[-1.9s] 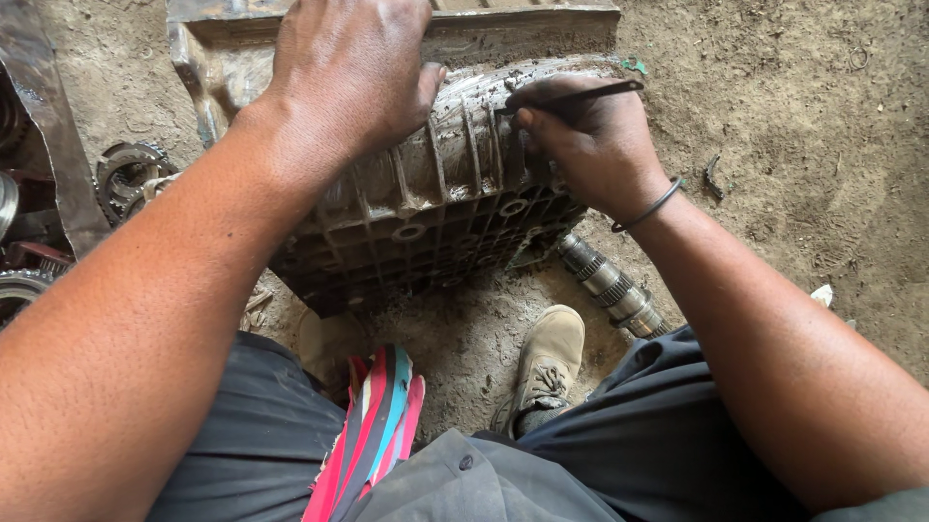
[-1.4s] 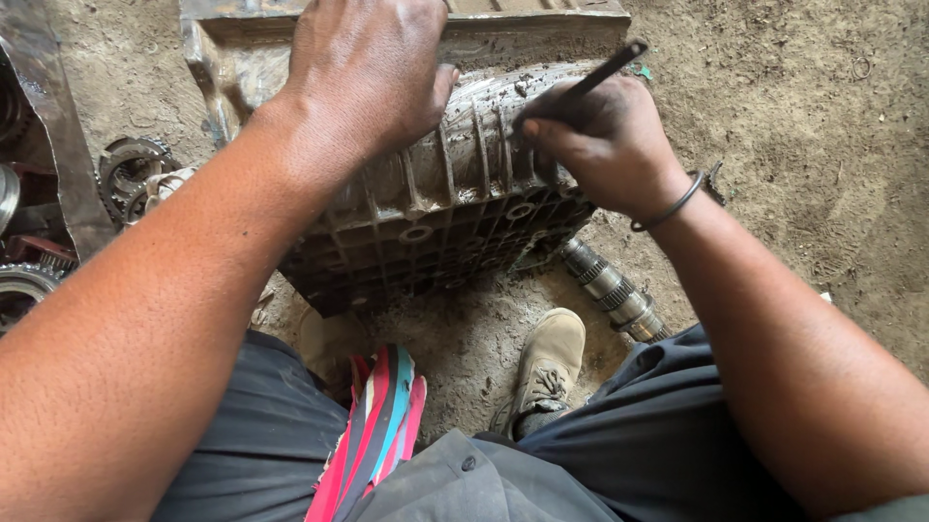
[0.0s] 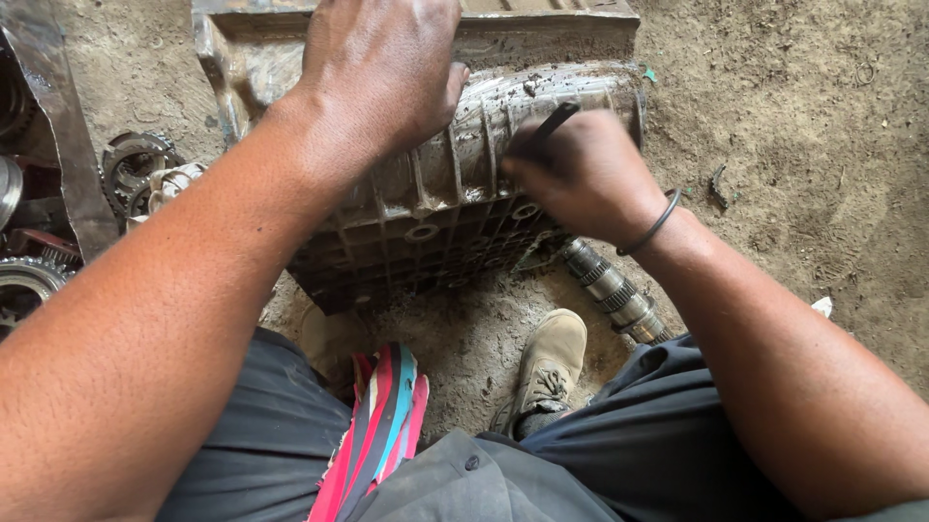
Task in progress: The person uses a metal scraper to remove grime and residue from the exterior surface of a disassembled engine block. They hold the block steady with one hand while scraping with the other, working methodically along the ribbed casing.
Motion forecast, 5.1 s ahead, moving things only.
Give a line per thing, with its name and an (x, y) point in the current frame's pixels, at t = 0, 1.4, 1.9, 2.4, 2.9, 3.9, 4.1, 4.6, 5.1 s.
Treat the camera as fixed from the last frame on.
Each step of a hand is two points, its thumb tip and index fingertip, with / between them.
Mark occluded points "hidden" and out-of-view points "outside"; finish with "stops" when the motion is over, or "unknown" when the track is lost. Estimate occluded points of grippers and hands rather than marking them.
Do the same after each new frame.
thin metal scraper blade: (539, 135) (555, 118) (528, 141) (534, 150) (568, 89) (572, 110) (575, 120) stops
left hand: (454, 66)/(423, 27) (452, 65)/(428, 10) (450, 61)/(425, 14) (446, 64)/(422, 20) (459, 106)/(428, 57) (462, 108)/(427, 58) (457, 107)/(426, 54) stops
right hand: (513, 158)/(512, 161) (518, 161)/(519, 179) (516, 154)/(521, 171) (514, 172)/(522, 179) (536, 142)/(538, 139) (531, 150)/(536, 159) (530, 152)/(534, 166) (535, 146)/(543, 165) (538, 147)/(535, 162)

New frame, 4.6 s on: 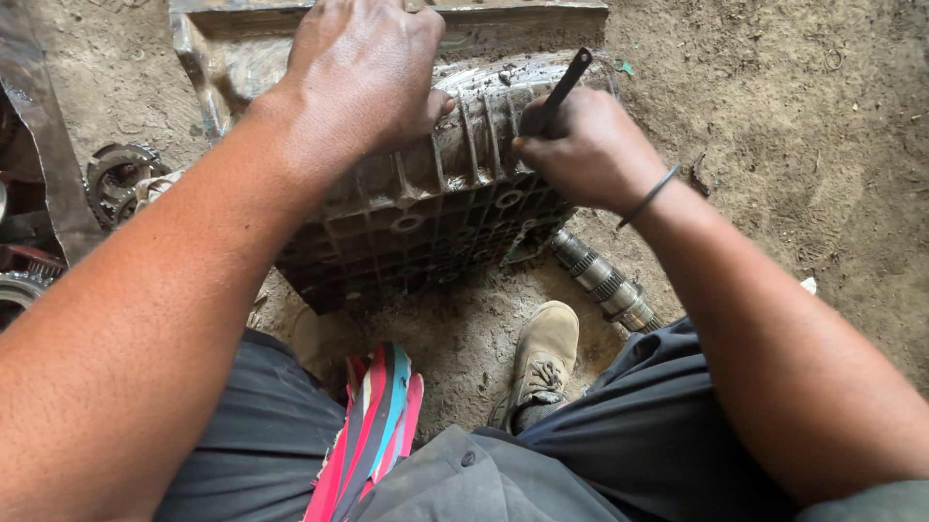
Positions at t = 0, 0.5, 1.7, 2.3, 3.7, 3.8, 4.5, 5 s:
thin metal scraper blade: (552, 106) (554, 111) (569, 93) (551, 108) (539, 107) (536, 110) (566, 93) (582, 64)
left hand: (437, 98)/(405, 50) (439, 98)/(406, 56) (435, 91)/(401, 62) (438, 93)/(406, 61) (435, 95)/(406, 53) (435, 95)/(404, 51) (442, 96)/(412, 51) (499, 117)/(497, 82)
right hand: (522, 140)/(531, 158) (524, 141)/(522, 156) (532, 124)/(530, 152) (521, 135)/(521, 151) (520, 134)/(526, 152) (512, 140)/(511, 150) (524, 125)/(531, 138) (529, 111)/(524, 111)

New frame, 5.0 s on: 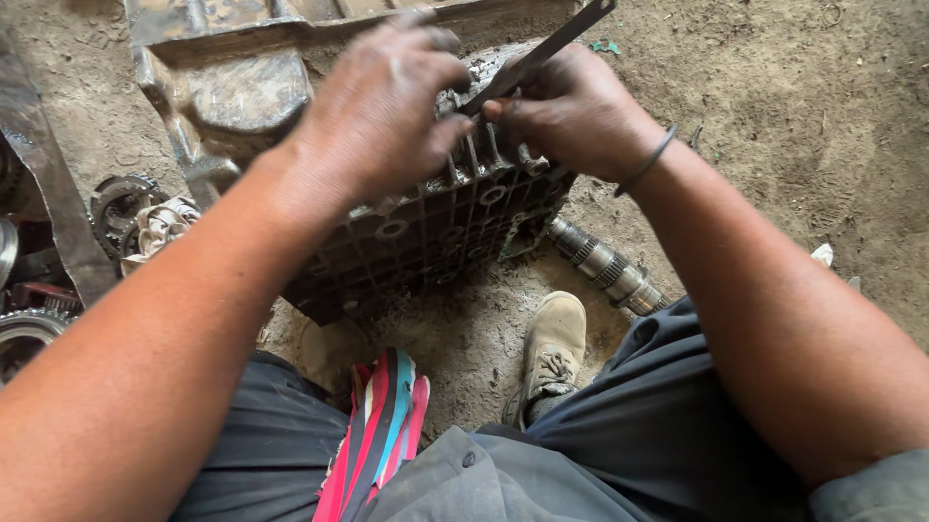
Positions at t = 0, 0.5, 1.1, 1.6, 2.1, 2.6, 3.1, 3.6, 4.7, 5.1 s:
thin metal scraper blade: (534, 58) (543, 60) (533, 118) (536, 114) (540, 101) (532, 96) (527, 113) (515, 107) stops
left hand: (461, 119)/(454, 85) (469, 106)/(457, 96) (385, 73)/(373, 11) (389, 72)/(375, 6) (380, 74)/(369, 11) (389, 69)/(365, 22) (387, 68)/(369, 28) (374, 64)/(359, 33) (388, 75)/(369, 9) (390, 73)/(372, 7)
right hand: (489, 109)/(484, 110) (533, 45)/(524, 66) (501, 136)/(496, 141) (497, 129)/(489, 125) (501, 102)/(503, 110) (493, 122)/(504, 136) (507, 134)/(508, 160) (481, 136)/(487, 136) (486, 129)/(498, 143) (485, 117)/(486, 146)

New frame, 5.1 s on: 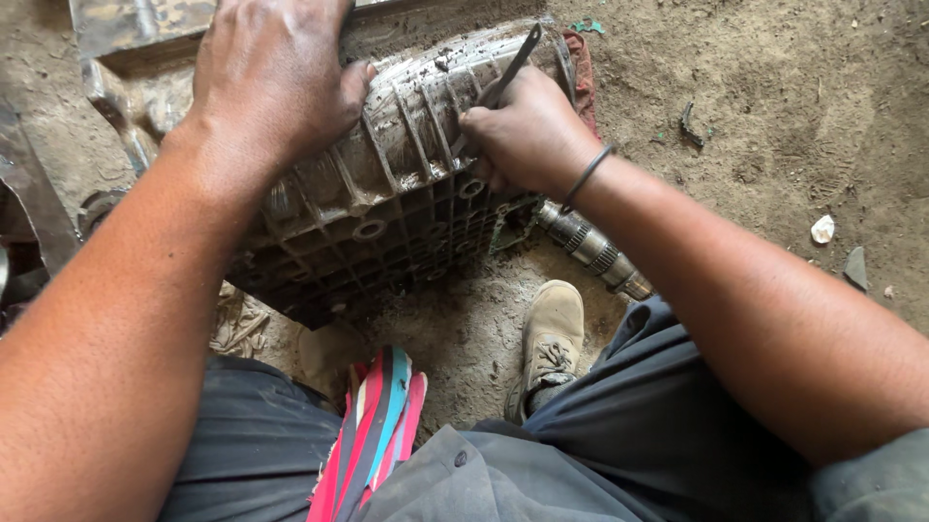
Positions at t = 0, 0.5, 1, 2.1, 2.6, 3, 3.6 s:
thin metal scraper blade: (495, 90) (499, 56) (502, 94) (484, 104) (491, 84) (513, 60) (495, 77)
right hand: (462, 107)/(466, 137) (462, 87)/(466, 127) (465, 124)/(471, 126) (463, 117)/(488, 136) (458, 117)/(469, 136) (466, 73)/(462, 114) (464, 105)/(468, 144)

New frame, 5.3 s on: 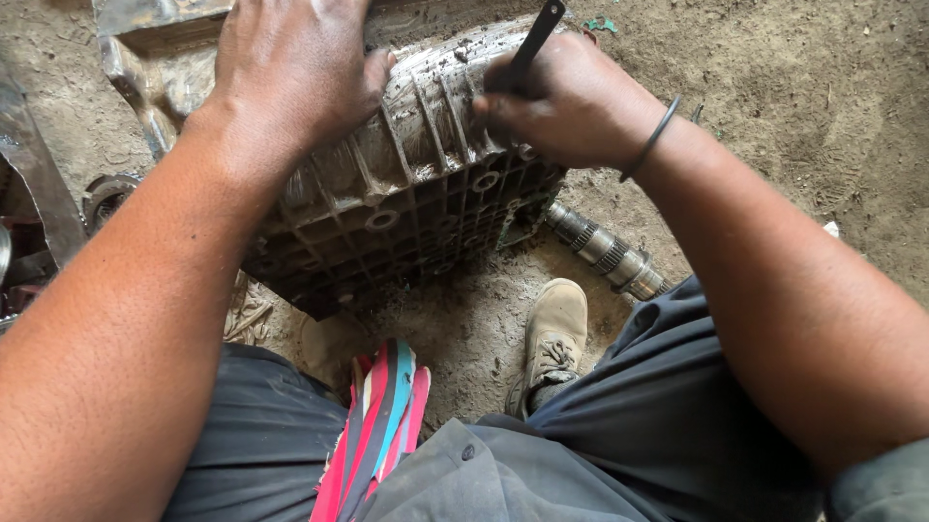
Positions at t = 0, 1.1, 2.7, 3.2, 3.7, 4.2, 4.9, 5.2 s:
thin metal scraper blade: (521, 64) (507, 90) (509, 58) (539, 52) (524, 70) (517, 69) (493, 77) (505, 65)
right hand: (472, 107)/(491, 130) (480, 122)/(487, 134) (465, 82)/(462, 113) (491, 72)/(483, 108) (494, 95)/(487, 128) (483, 98)/(482, 138) (481, 117)/(500, 123) (478, 110)/(488, 129)

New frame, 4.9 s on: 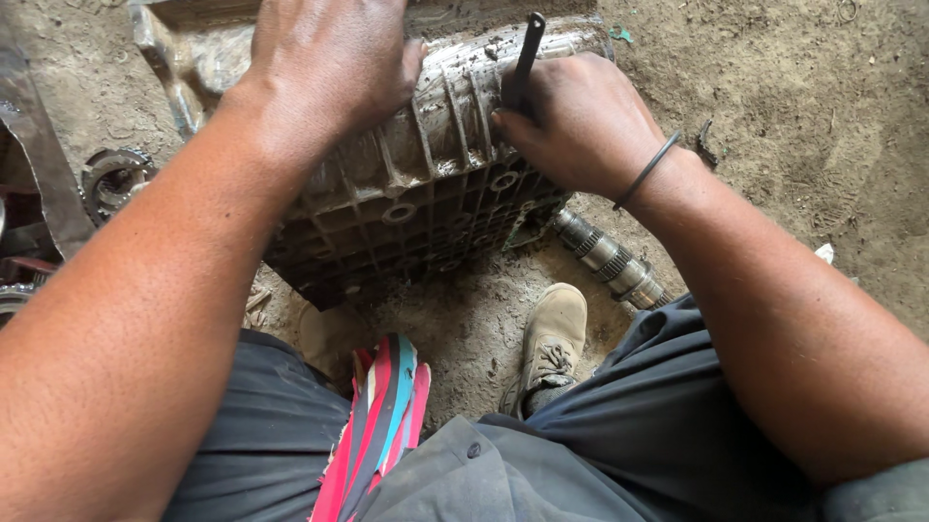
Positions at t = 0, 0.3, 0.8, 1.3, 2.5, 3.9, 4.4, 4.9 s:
thin metal scraper blade: (520, 75) (534, 64) (543, 59) (540, 90) (551, 71) (590, 95) (595, 64) (590, 74)
left hand: (406, 48)/(374, 27) (407, 44)/(375, 26) (405, 41)/(377, 32) (408, 45)/(381, 30) (402, 48)/(382, 25) (414, 51)/(390, 42) (486, 102)/(481, 105) (446, 38)/(427, 44)
right hand: (504, 113)/(522, 122) (503, 107)/(511, 126) (516, 109)/(518, 115) (519, 109)/(514, 109) (517, 117)/(526, 126) (536, 97)/(527, 136) (527, 48)/(513, 101) (540, 87)/(542, 84)

